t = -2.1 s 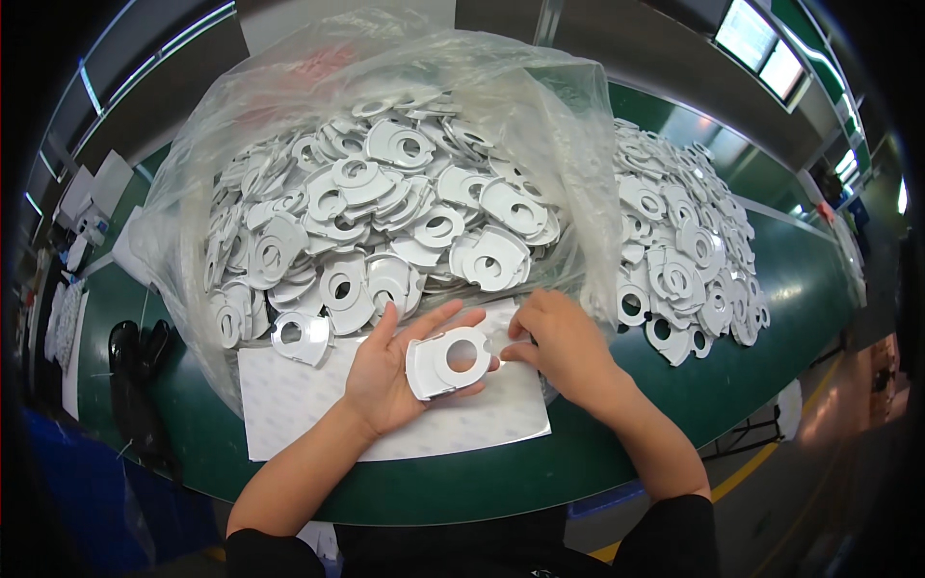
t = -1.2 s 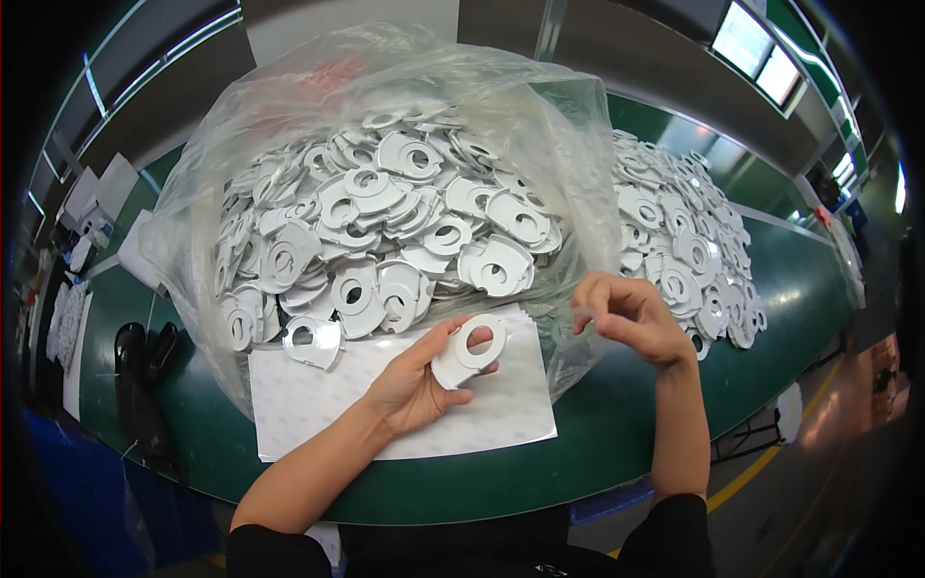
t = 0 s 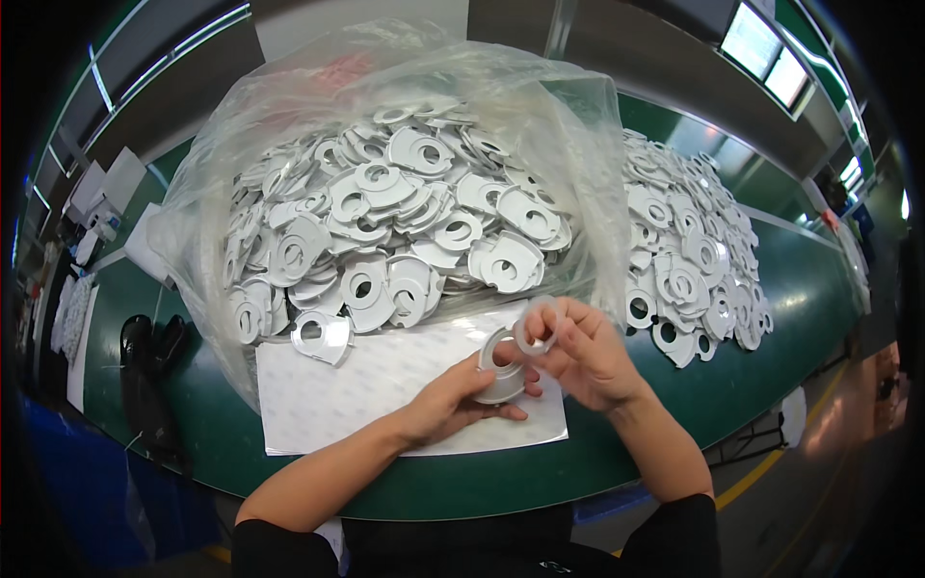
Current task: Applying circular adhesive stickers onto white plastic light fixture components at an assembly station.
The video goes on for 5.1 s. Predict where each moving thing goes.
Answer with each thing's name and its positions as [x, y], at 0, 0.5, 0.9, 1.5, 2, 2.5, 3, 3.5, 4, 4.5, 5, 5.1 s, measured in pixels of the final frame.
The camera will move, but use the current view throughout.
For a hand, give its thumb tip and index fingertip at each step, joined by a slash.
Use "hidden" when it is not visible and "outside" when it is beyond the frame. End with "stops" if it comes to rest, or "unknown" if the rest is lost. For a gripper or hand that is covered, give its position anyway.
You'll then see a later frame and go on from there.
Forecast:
white plastic fixture plate: [500, 368] [482, 350] [482, 350] [481, 349] [481, 351] [485, 353] [495, 367] [488, 364] [487, 362] [485, 359] [498, 349] [536, 298]
translucent ring sticker: [538, 328] [491, 332] [488, 330] [486, 330] [486, 332] [490, 334] [500, 350] [496, 347] [494, 346] [493, 343] [509, 334] hidden
left hand: [495, 373]/[522, 349] [443, 317]/[507, 336] unknown
right hand: [560, 325]/[550, 338] [519, 333]/[518, 335] [514, 334]/[512, 337] [512, 333]/[511, 338] [510, 337]/[514, 338] [519, 328]/[515, 316] [508, 332]/[527, 344] [512, 355]/[534, 344] [518, 330]/[525, 338] [519, 338]/[519, 337] [542, 329]/[543, 321] [587, 294]/[584, 289]

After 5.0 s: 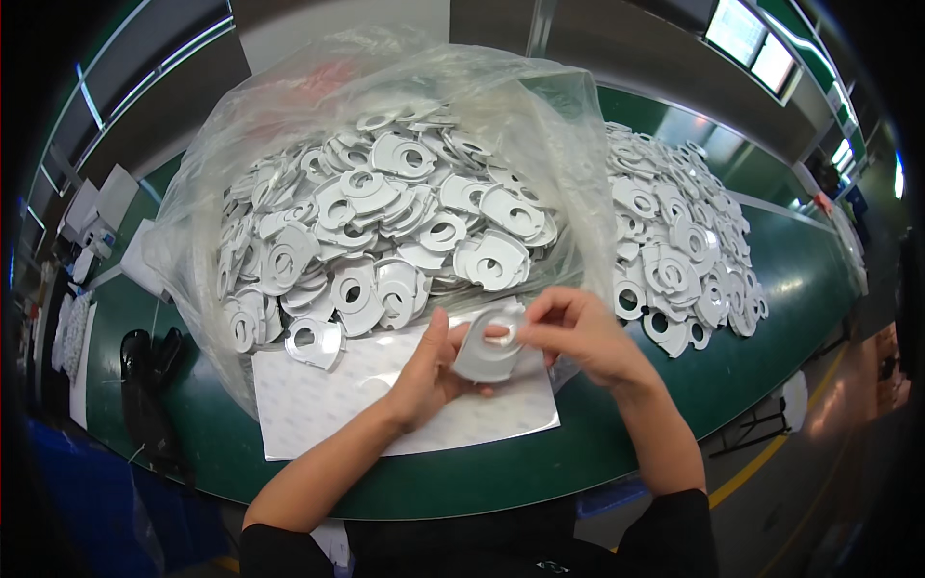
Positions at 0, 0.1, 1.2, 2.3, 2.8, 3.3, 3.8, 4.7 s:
white plastic fixture plate: [488, 347] [524, 294] hidden hidden hidden hidden hidden hidden
white plastic fixture plate: [491, 260] [491, 260] [471, 333] [482, 335] [485, 342] stops
translucent ring sticker: hidden hidden hidden [540, 403] [503, 307] [488, 322] stops
left hand: [434, 304]/[501, 332] [453, 309]/[500, 318] [430, 282]/[480, 319] [443, 300]/[496, 320] [481, 323]/[509, 326] [430, 300]/[506, 324] [432, 303]/[510, 330] [486, 333]/[503, 335]
right hand: [531, 324]/[532, 316] [575, 287]/[573, 283] [539, 376]/[534, 349] [562, 394]/[571, 387] [526, 309]/[523, 311] [514, 320]/[513, 323] [504, 329]/[505, 336] [504, 325]/[509, 317]

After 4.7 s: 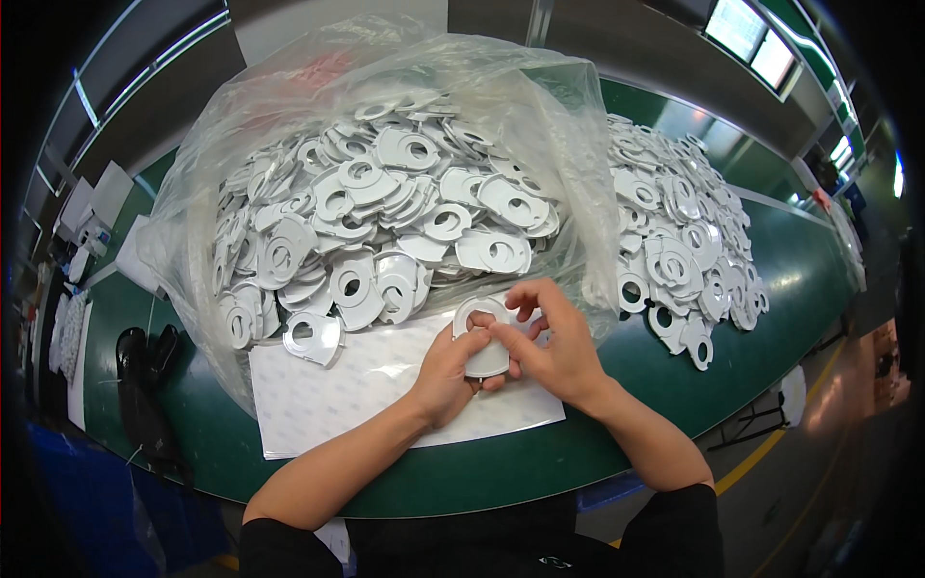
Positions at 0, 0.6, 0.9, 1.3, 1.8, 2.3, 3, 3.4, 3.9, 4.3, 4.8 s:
white plastic fixture plate: [483, 338] [494, 351] [496, 355] [490, 350] [577, 242] hidden hidden hidden hidden hidden hidden
translucent ring sticker: [483, 319] [495, 335] [500, 339] [495, 333] hidden hidden hidden hidden hidden hidden hidden
white plastic fixture plate: [493, 251] [493, 251] [493, 251] [493, 251] [493, 251] [499, 248] [477, 317] [481, 320] [488, 325] stops
translucent ring sticker: hidden hidden hidden hidden hidden hidden hidden hidden [600, 395] [490, 311] [487, 310]
left hand: [486, 327]/[503, 329] [500, 338]/[513, 338] [461, 308]/[524, 345] [440, 291]/[509, 338] [504, 325]/[515, 306] [498, 272]/[498, 248] [443, 290]/[496, 291] [441, 287]/[503, 293] [448, 287]/[509, 305] [445, 288]/[513, 313] [445, 288]/[512, 314]
right hand: [504, 319]/[509, 311] [509, 319]/[517, 330] [494, 326]/[524, 337] [500, 343]/[526, 331] [612, 243]/[602, 246] [542, 394]/[536, 370] [541, 402]/[542, 383] [539, 401]/[545, 380] [607, 387]/[615, 373] [513, 313]/[514, 320] [509, 314]/[511, 322]

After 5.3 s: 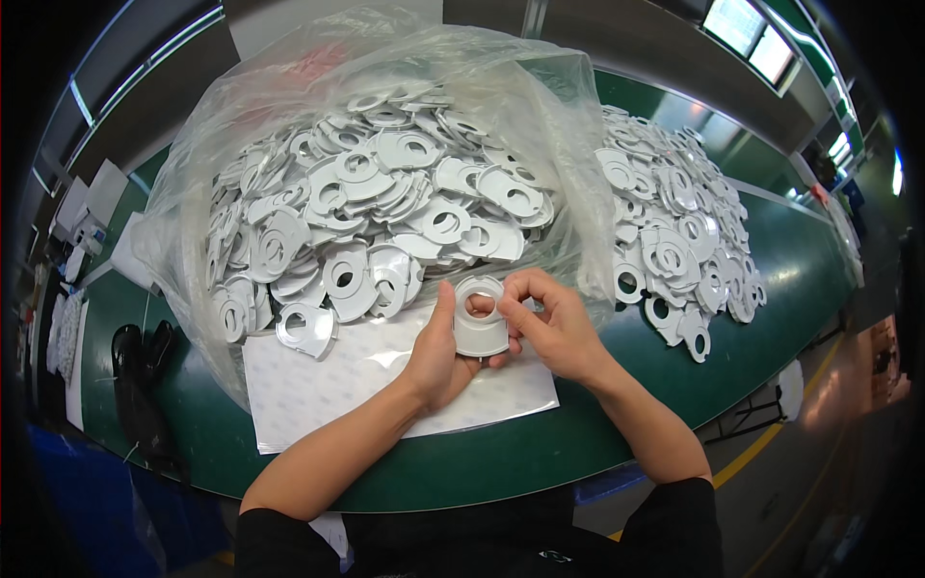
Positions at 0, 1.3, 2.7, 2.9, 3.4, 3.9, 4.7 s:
white plastic fixture plate: [480, 318] [483, 325] [493, 335] [488, 333] [484, 333] hidden hidden
translucent ring sticker: [480, 302] [483, 309] [496, 316] [491, 316] [487, 317] hidden hidden
white plastic fixture plate: [389, 280] [389, 280] [389, 280] [389, 280] [389, 280] [410, 282] [443, 286]
left hand: [438, 278]/[505, 305] [434, 284]/[510, 315] [446, 284]/[516, 327] [440, 280]/[504, 327] [439, 277]/[497, 326] [434, 293]/[423, 277] [443, 264]/[441, 285]
right hand: [501, 305]/[505, 312] [510, 301]/[505, 299] [487, 320]/[533, 315] [500, 326]/[533, 318] [511, 304]/[522, 311] [644, 215]/[633, 203] [502, 376]/[498, 346]

